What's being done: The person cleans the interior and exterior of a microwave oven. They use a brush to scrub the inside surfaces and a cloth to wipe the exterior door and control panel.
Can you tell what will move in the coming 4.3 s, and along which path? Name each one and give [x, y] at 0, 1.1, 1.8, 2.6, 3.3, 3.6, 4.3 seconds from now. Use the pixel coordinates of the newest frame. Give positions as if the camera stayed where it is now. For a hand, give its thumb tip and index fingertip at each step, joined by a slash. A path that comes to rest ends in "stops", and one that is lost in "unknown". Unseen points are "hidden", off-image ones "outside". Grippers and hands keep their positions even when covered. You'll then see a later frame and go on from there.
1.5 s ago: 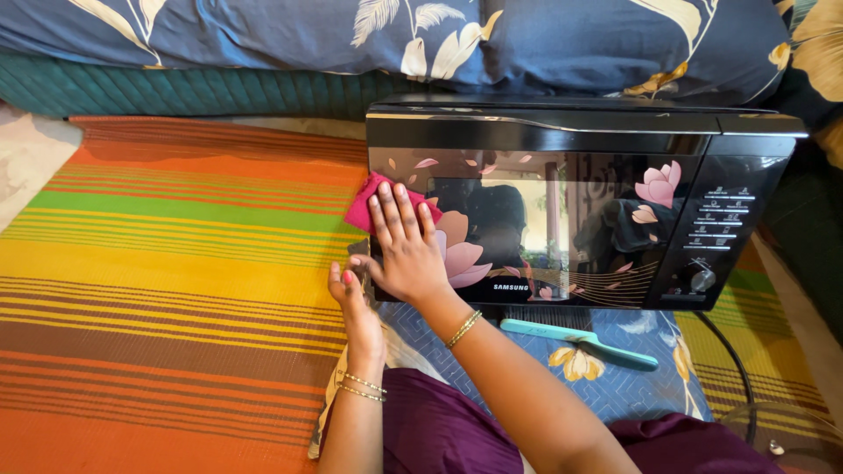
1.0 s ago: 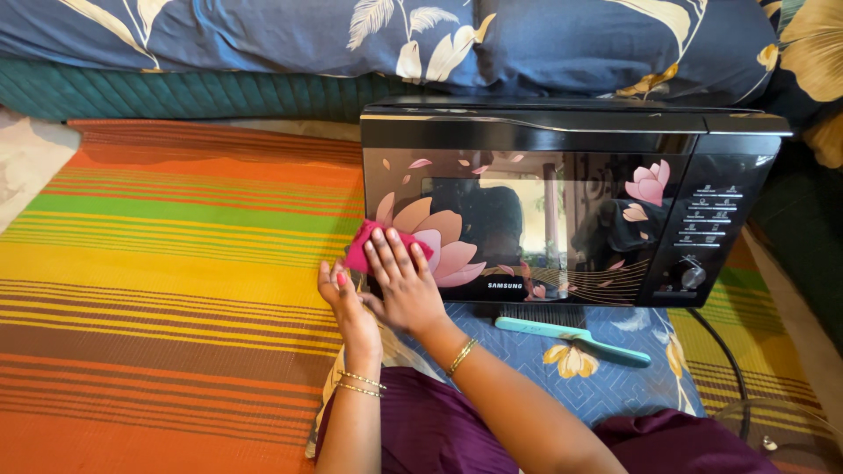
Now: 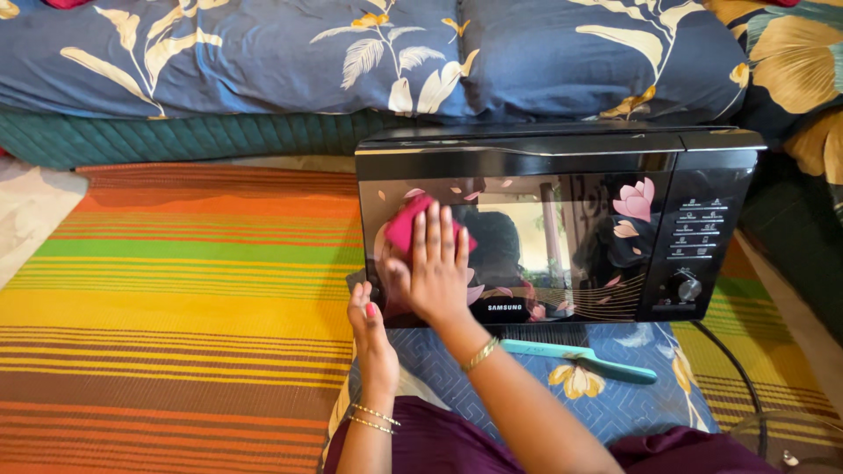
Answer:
pink cloth: [425, 229] [432, 227] [438, 315] [617, 261] [624, 261] [618, 264] [592, 275]
left hand: [369, 308]/[361, 285] [393, 304]/[379, 285] [410, 311]/[386, 286] [489, 344]/[489, 316] [566, 369]/[567, 344] [569, 371]/[572, 345] [558, 374]/[568, 348]
right hand: [391, 260]/[423, 215] [405, 265]/[427, 217] [414, 355]/[423, 312] [583, 289]/[628, 253] [598, 285]/[636, 253] [599, 283]/[629, 256] [578, 293]/[593, 264]

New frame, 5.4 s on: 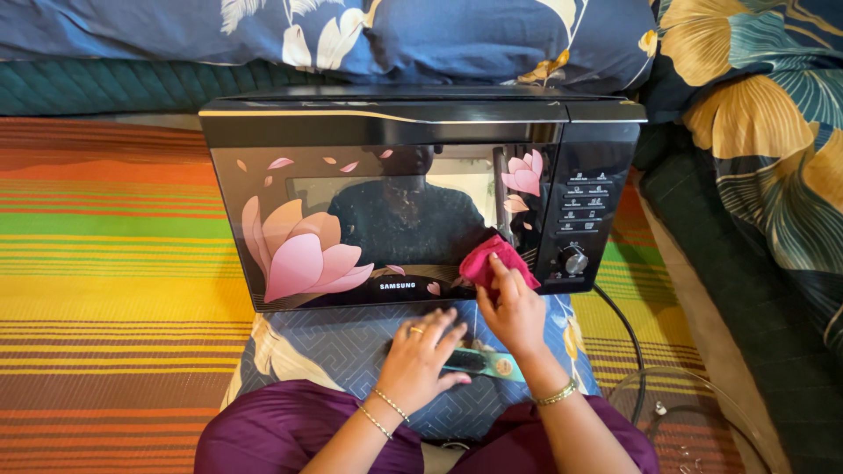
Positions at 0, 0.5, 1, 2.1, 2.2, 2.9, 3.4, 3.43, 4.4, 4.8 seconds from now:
pink cloth: [495, 263] [491, 267] [471, 274] [506, 269] [468, 282] [436, 312] [393, 303] [371, 290] [542, 162] [438, 161]
teal hand brush: [472, 361] [466, 398] [462, 379] [454, 389] stops
left hand: [466, 377]/[460, 332] [456, 396]/[446, 377] [447, 343]/[448, 328] [421, 322]/[397, 272] [419, 322]/[397, 273] [417, 319]/[408, 285] [402, 312]/[385, 293] [381, 301]/[361, 284] [579, 189]/[573, 139] [479, 188]/[467, 143]
right hand: [485, 283]/[498, 254] [479, 286]/[491, 259] [465, 293]/[472, 266] [490, 288]/[504, 263] [463, 298]/[471, 273] [448, 337]/[442, 318] [479, 309]/[470, 297] [487, 301]/[478, 290] [505, 288]/[531, 253] [505, 288]/[531, 252]

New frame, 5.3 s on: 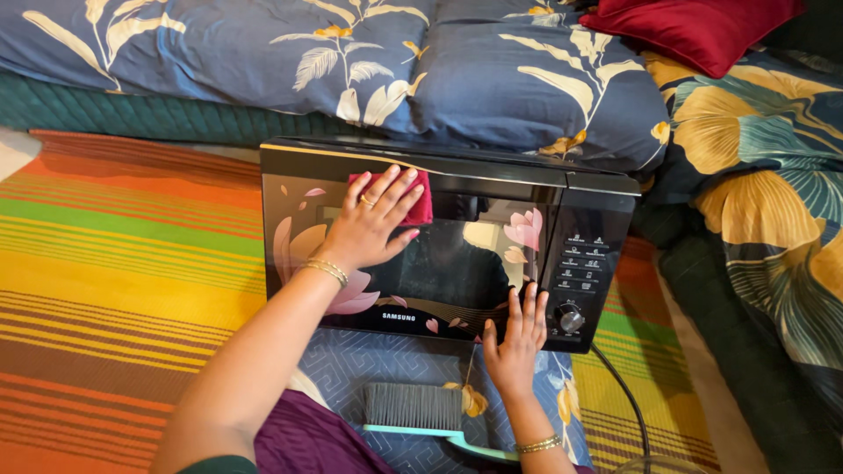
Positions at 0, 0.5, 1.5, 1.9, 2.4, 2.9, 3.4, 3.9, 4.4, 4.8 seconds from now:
pink cloth: [395, 198] [290, 171] [461, 177] [468, 180] [453, 182] [524, 186] [563, 192] [553, 203] [521, 232] [476, 299]
left hand: [416, 232]/[418, 186] [313, 210]/[296, 155] [498, 185]/[488, 152] [488, 190]/[483, 167] [466, 183]/[468, 149] [545, 185]/[539, 153] [578, 199]/[577, 159] [570, 240]/[577, 192] [537, 271]/[542, 228] [496, 332]/[495, 294]
right hand: [490, 322]/[516, 290] [490, 324]/[517, 291] [490, 322]/[519, 290] [490, 322]/[518, 290] [490, 322]/[518, 290] [491, 319]/[520, 289] [483, 320]/[521, 294] [486, 321]/[521, 294] [502, 325]/[509, 306] [540, 318]/[537, 307]

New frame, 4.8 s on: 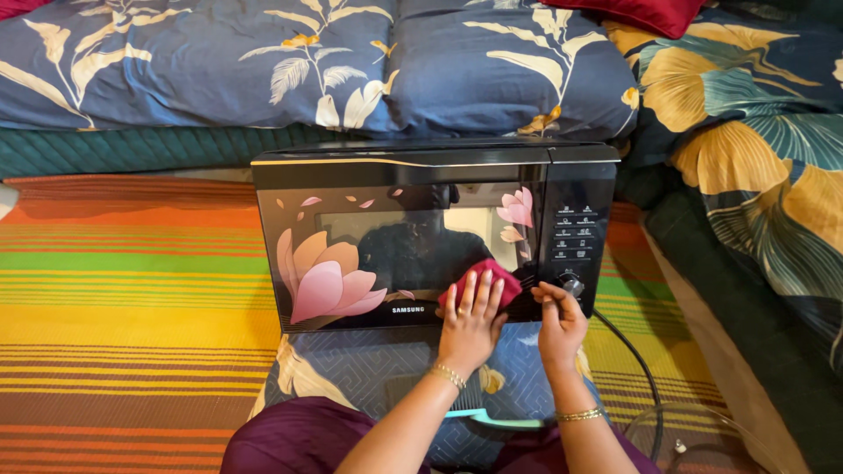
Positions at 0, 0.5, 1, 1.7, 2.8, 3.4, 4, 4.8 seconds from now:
pink cloth: [482, 286] [485, 300] [518, 238] [513, 189] [523, 288] [311, 245] [273, 260] [463, 321]
left hand: [506, 314]/[500, 278] [484, 339]/[493, 306] [538, 268]/[527, 225] [543, 197]/[515, 170] [537, 321]/[542, 283] [334, 271]/[319, 239] [306, 271]/[262, 261] [448, 365]/[441, 307]
right hand: [546, 295]/[541, 285] [506, 317]/[501, 307] [538, 304]/[534, 292] [540, 308]/[560, 312] [549, 307]/[558, 289] [542, 305]/[591, 276] [519, 311]/[557, 275] [465, 325]/[444, 336]

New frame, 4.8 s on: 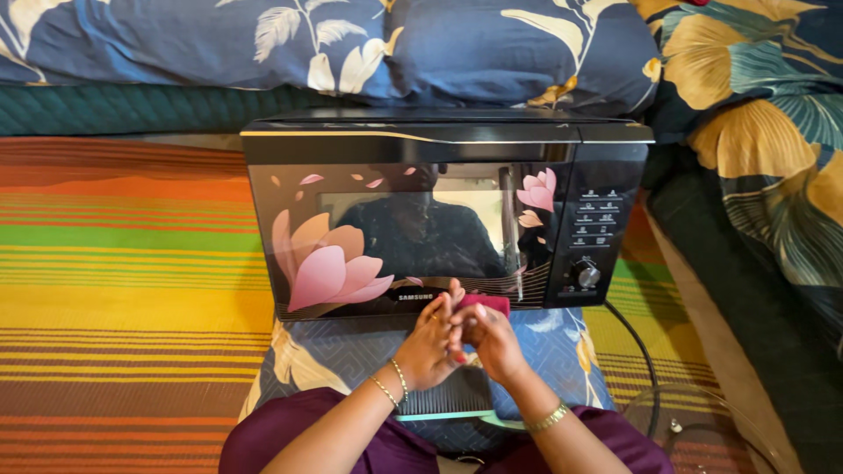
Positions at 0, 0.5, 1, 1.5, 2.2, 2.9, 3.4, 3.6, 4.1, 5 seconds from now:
pink cloth: [481, 308] [534, 298] [484, 295] [536, 292] [532, 286] [523, 281] [476, 288] [489, 288] [516, 284] [464, 302]
left hand: [467, 356]/[459, 295] [427, 318]/[411, 254] [418, 310]/[404, 247] stops
right hand: [481, 312]/[458, 323] [539, 278]/[520, 291] [473, 300]/[462, 298] [537, 288]/[523, 286] [505, 288]/[507, 279] [512, 302]/[516, 266] [462, 307]/[454, 282] [477, 308]/[472, 280] [507, 299]/[514, 269] [469, 315]/[456, 294]

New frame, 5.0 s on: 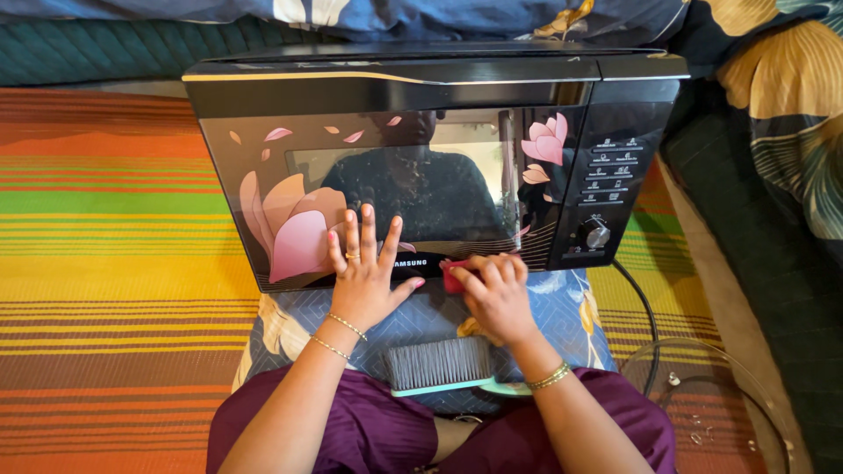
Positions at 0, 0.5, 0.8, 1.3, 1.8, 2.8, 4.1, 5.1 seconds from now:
pink cloth: [464, 276] [549, 262] [496, 272] [467, 304] [414, 313] [367, 286] [324, 279] [334, 279]
left hand: [420, 283]/[396, 219] [421, 280]/[398, 218] [421, 280]/[397, 217] [458, 309]/[449, 271] [402, 303]/[408, 306] [370, 291]/[364, 285] [323, 269]/[332, 287] [334, 271]/[344, 278]
right hand: [469, 290]/[455, 268] [538, 278]/[525, 259] [496, 283]/[486, 263] [479, 303]/[476, 268] [462, 292]/[454, 287] [470, 284]/[460, 282] [468, 286]/[460, 283] [361, 274]/[352, 302]

